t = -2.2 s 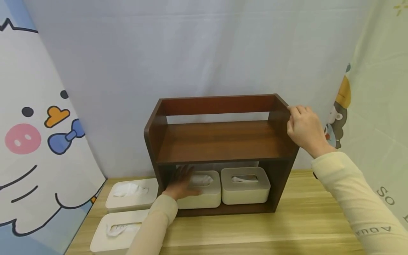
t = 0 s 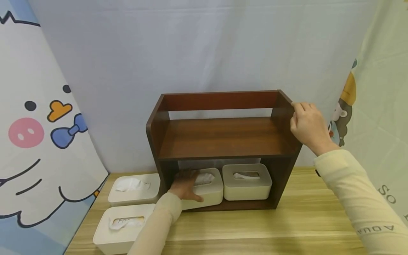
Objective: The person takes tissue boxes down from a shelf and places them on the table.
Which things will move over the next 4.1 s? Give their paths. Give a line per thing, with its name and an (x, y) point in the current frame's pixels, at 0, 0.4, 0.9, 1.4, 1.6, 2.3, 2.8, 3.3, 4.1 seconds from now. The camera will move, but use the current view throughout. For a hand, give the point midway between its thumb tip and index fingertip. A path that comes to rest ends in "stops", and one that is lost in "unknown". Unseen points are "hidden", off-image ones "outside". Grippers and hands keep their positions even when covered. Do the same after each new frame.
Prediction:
cream tissue box: (200, 188) (199, 187) (201, 193) (202, 204) (200, 209) (195, 224) (194, 227) stops
left hand: (199, 181) (199, 181) (201, 187) (201, 197) (200, 202) (195, 217) (194, 219) (194, 220) (212, 198)

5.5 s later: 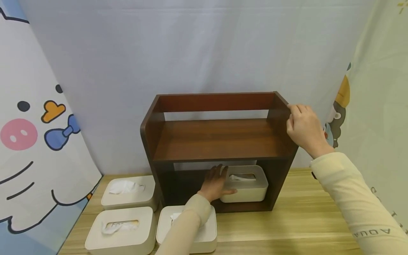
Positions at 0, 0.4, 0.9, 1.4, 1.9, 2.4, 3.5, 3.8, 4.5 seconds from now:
cream tissue box: (244, 183) (244, 183) (243, 183) (242, 184) (242, 184) (242, 187) (245, 199) (245, 207) (251, 223)
left hand: (228, 176) (229, 179) (227, 183) (230, 178) (233, 179) (232, 182) (234, 194) (235, 201) (242, 215)

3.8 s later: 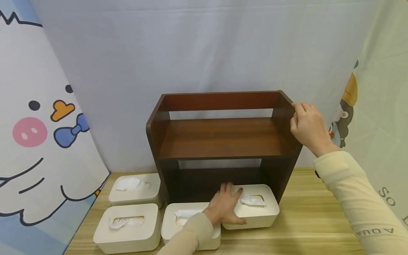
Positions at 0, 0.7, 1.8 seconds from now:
cream tissue box: (250, 206) (256, 222) (261, 232)
left hand: (240, 200) (246, 214) (248, 226)

